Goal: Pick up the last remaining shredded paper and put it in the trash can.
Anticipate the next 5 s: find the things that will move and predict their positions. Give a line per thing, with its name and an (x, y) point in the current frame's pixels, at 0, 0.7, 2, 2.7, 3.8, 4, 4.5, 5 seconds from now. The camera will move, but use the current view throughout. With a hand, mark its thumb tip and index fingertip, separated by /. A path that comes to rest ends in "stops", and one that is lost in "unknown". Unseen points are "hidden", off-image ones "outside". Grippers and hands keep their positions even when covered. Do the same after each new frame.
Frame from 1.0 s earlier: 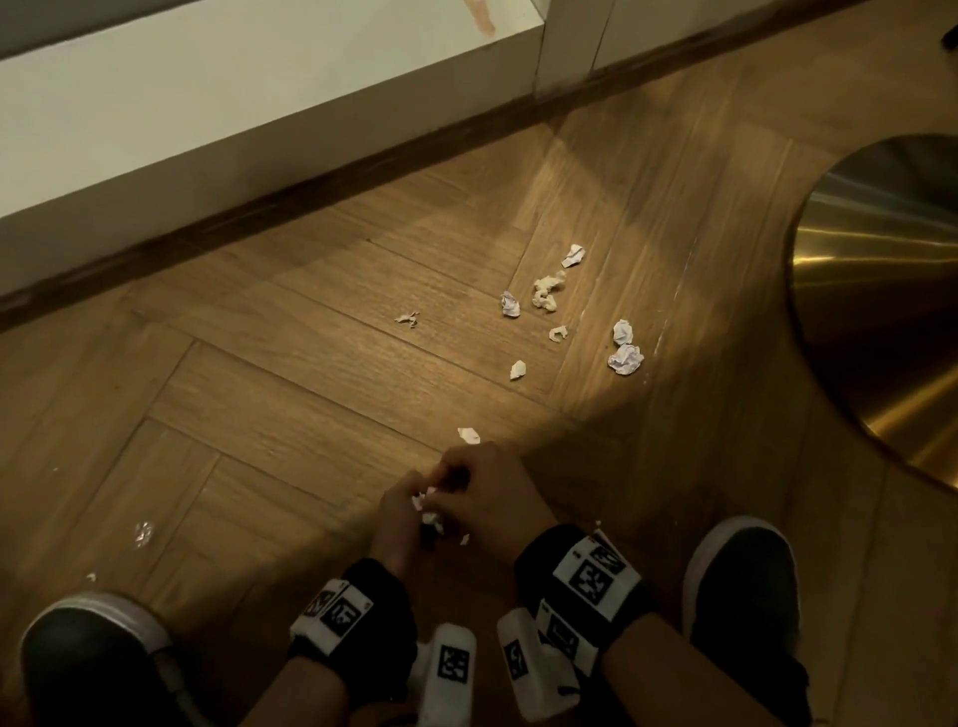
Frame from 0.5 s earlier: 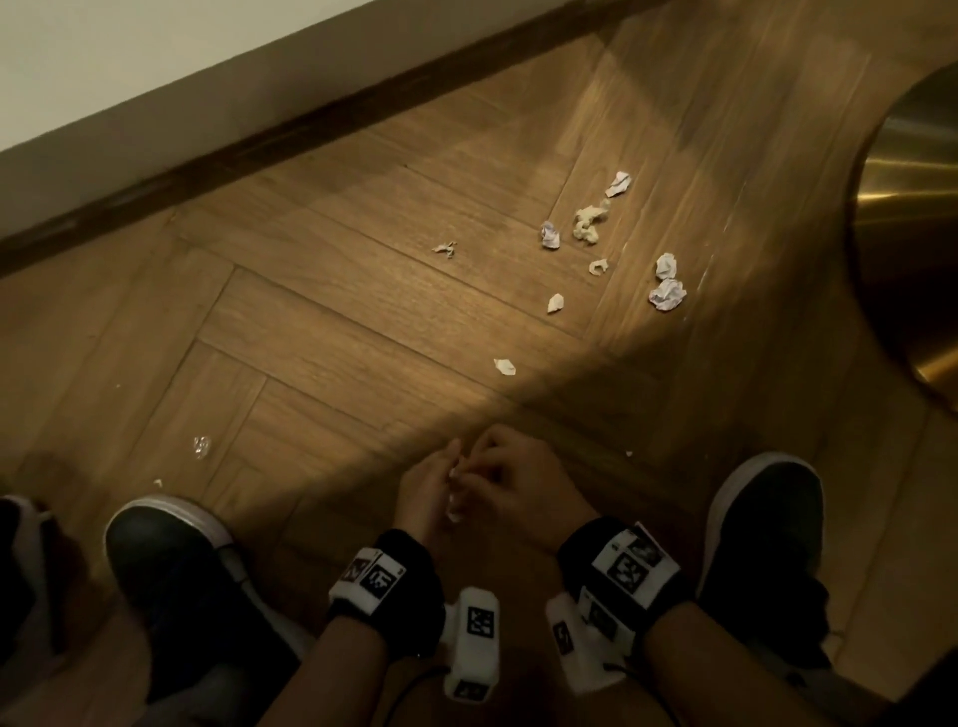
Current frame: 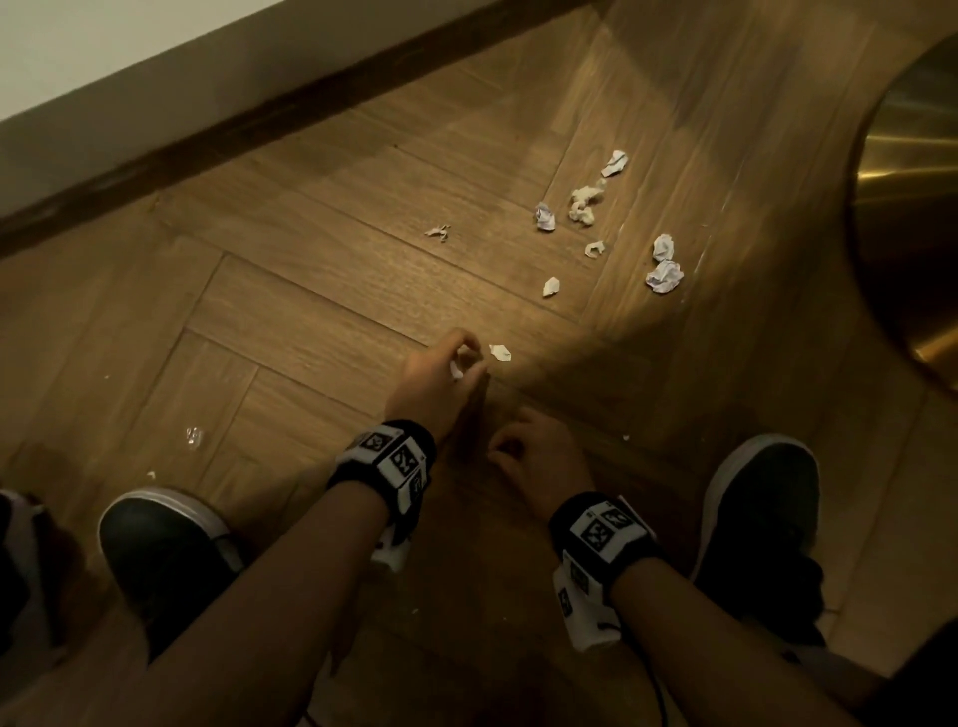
bunch of paper scraps: (457, 370) (486, 351) (479, 398) (497, 359) (471, 369) (479, 381) (474, 343) (525, 290)
crumpled white paper piece: (662, 247) (662, 247) (543, 362) hidden hidden hidden hidden hidden
left hand: (487, 365)/(481, 350) (510, 354)/(511, 331) (486, 363)/(498, 373) (496, 332)/(515, 343) (487, 348)/(491, 358) (497, 351)/(506, 361) (488, 312)/(487, 320) (528, 248)/(526, 258)
right hand: (491, 449)/(489, 446) (654, 274)/(658, 272) (468, 396)/(465, 392) (518, 346)/(518, 351) (490, 351)/(489, 344) (489, 359)/(489, 358) (547, 283)/(547, 278) (533, 276)/(524, 266)

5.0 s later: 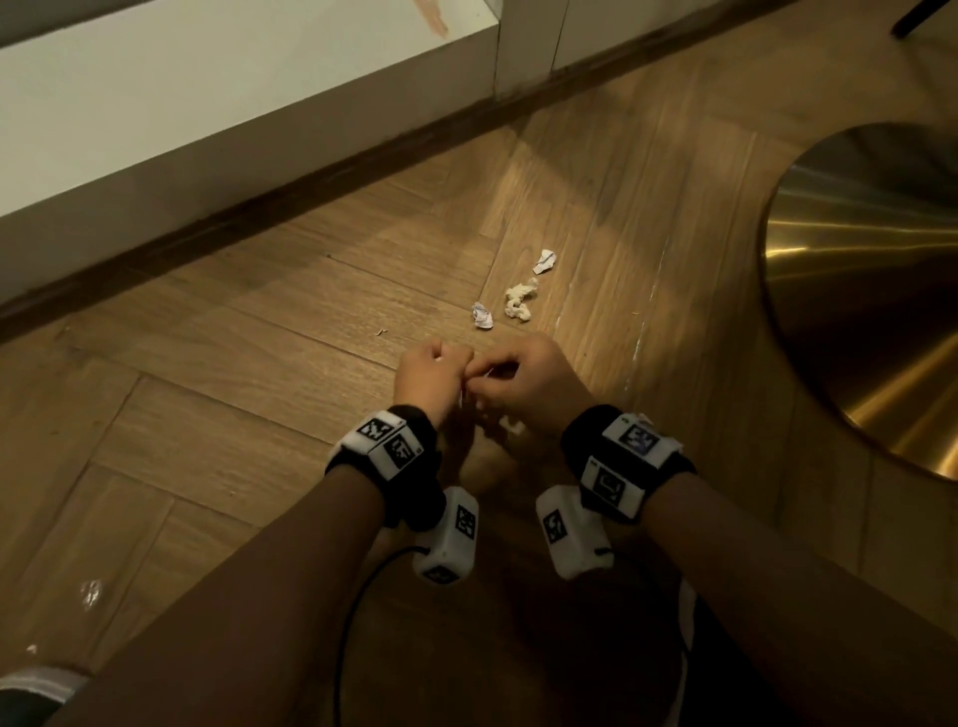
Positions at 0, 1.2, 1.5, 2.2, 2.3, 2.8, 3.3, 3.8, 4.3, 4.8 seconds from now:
bunch of paper scraps: (464, 396) (485, 334) (463, 366) (391, 686) outside outside outside outside outside hidden
crumpled cream tissue: (519, 301) (533, 344) hidden hidden hidden hidden hidden hidden hidden hidden
folded white paper scrap: (545, 261) (548, 355) (541, 343) (426, 645) hidden hidden hidden hidden hidden hidden
left hand: (465, 351)/(463, 363) (500, 330)/(488, 334) (484, 378)/(472, 380) (399, 628)/(418, 616) (367, 682)/(406, 671) outside outside outside outside outside
right hand: (470, 383)/(459, 374) (530, 360)/(529, 323) (538, 337)/(535, 333) (395, 634)/(407, 638) (369, 708)/(370, 705) outside outside outside outside (446, 683)/(439, 657)

